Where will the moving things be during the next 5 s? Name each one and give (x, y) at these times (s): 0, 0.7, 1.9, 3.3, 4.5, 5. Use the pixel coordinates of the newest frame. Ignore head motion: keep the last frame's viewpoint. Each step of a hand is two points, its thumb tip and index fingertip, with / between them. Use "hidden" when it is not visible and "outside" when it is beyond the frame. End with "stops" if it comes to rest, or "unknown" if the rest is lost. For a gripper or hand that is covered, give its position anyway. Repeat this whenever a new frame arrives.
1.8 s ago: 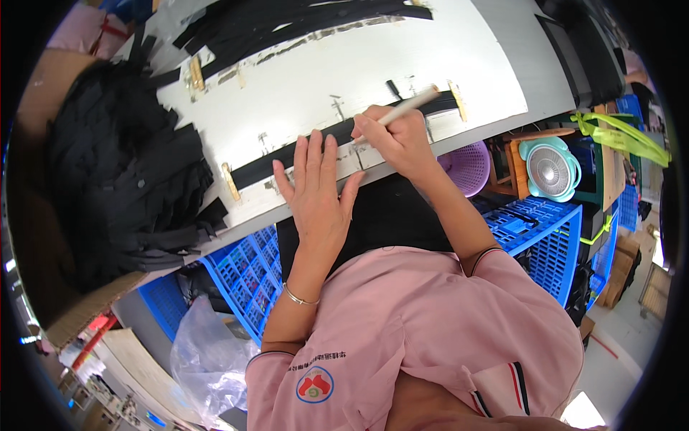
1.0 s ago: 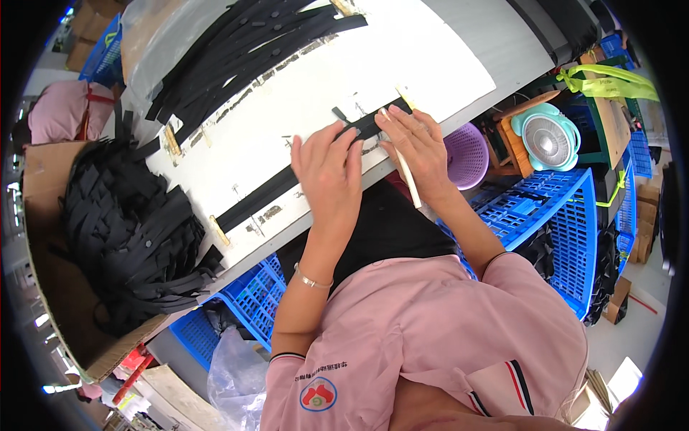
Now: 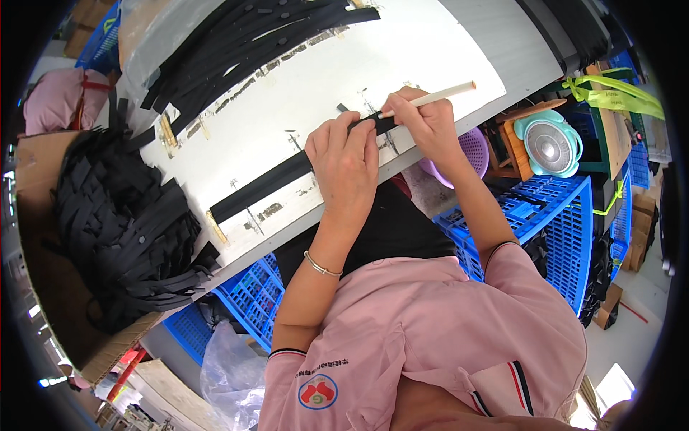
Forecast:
white marking pencil: (430, 98) (445, 95) (435, 90) (442, 146) (283, 170) (283, 174)
black zipper strip: (315, 156) (311, 156) (277, 105) stops
left hand: (371, 134)/(369, 126) (365, 161)/(354, 134) (173, 210)/(170, 196) (305, 206)/(275, 183) (279, 219)/(246, 206) (279, 218)/(247, 205)
right hand: (390, 99)/(387, 109) (414, 97)/(406, 115) (399, 91)/(392, 104) (427, 119)/(420, 99) (250, 186)/(256, 185) (254, 194)/(263, 196)

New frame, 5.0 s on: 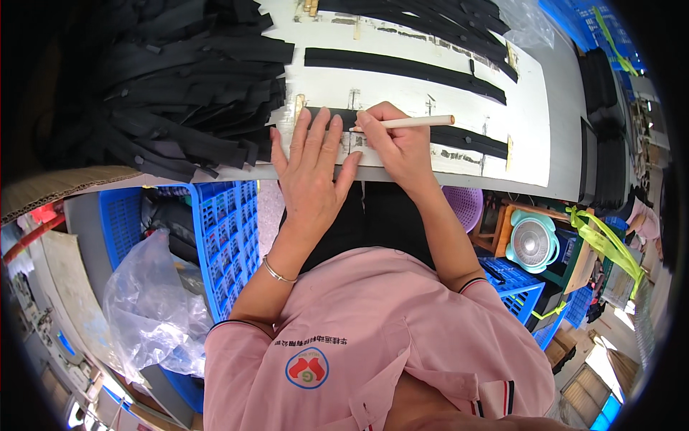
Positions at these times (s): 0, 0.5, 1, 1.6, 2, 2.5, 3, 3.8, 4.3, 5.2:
white marking pencil: (404, 123) (479, 136) (469, 135) (471, 138) (465, 135) (520, 146) (510, 146) (523, 156) (523, 150) (519, 146)
black zipper strip: (409, 129) (404, 129) (407, 130) (412, 130) (416, 129) (418, 132) (415, 134) (408, 132) (409, 70) (409, 70)
left hand: (353, 155)/(337, 122) (348, 159)/(332, 123) (372, 159)/(367, 125) (412, 139)/(415, 132) (411, 138)/(414, 132) (424, 141)/(426, 134) (465, 149)/(467, 143) (442, 169)/(448, 137) (411, 140)/(415, 113) (252, 120)/(216, 89)
right hand: (361, 118)/(360, 126) (451, 114)/(442, 121) (438, 115)/(435, 125) (437, 125)/(433, 135) (433, 127)/(430, 135) (498, 129)/(488, 137) (489, 128)/(482, 135) (506, 140)/(496, 142) (508, 132)/(497, 134) (503, 128)/(493, 132)

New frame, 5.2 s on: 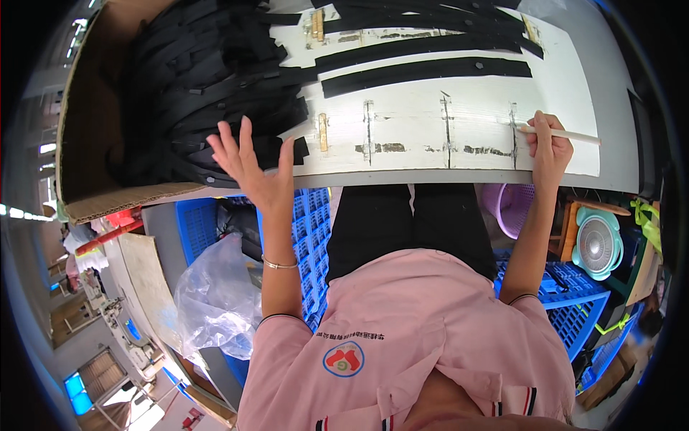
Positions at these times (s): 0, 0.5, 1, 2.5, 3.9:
white marking pencil: (559, 133) (559, 134) (558, 133) (546, 186) (419, 123)
left hand: (289, 139)/(251, 119) (275, 151)/(269, 133) (367, 93)/(368, 92) (379, 166)/(361, 132) (384, 163)/(365, 132)
right hand: (538, 114)/(529, 120) (535, 115)/(527, 119) (532, 115)/(524, 123) (544, 156)/(548, 140) (382, 126)/(379, 133)

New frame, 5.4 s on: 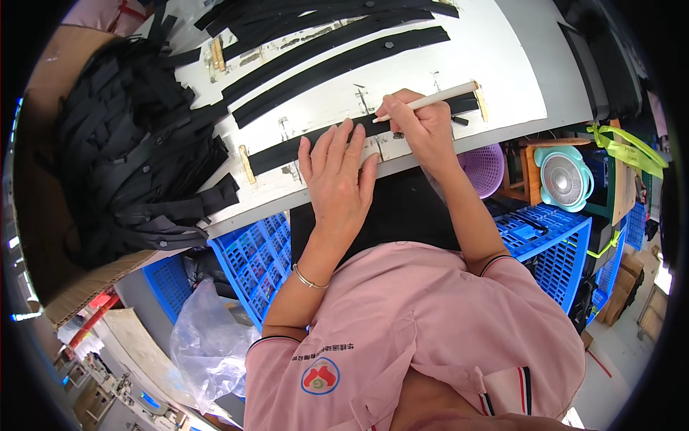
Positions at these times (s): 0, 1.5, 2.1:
white marking pencil: (426, 101) (463, 151) (464, 152)
black zipper strip: (363, 127) (377, 121) (378, 121)
left hand: (371, 158)/(362, 130) (360, 157)/(349, 129) (431, 119)/(432, 106)
right hand: (388, 101)/(379, 115) (456, 129)/(466, 104) (462, 128)/(471, 105)

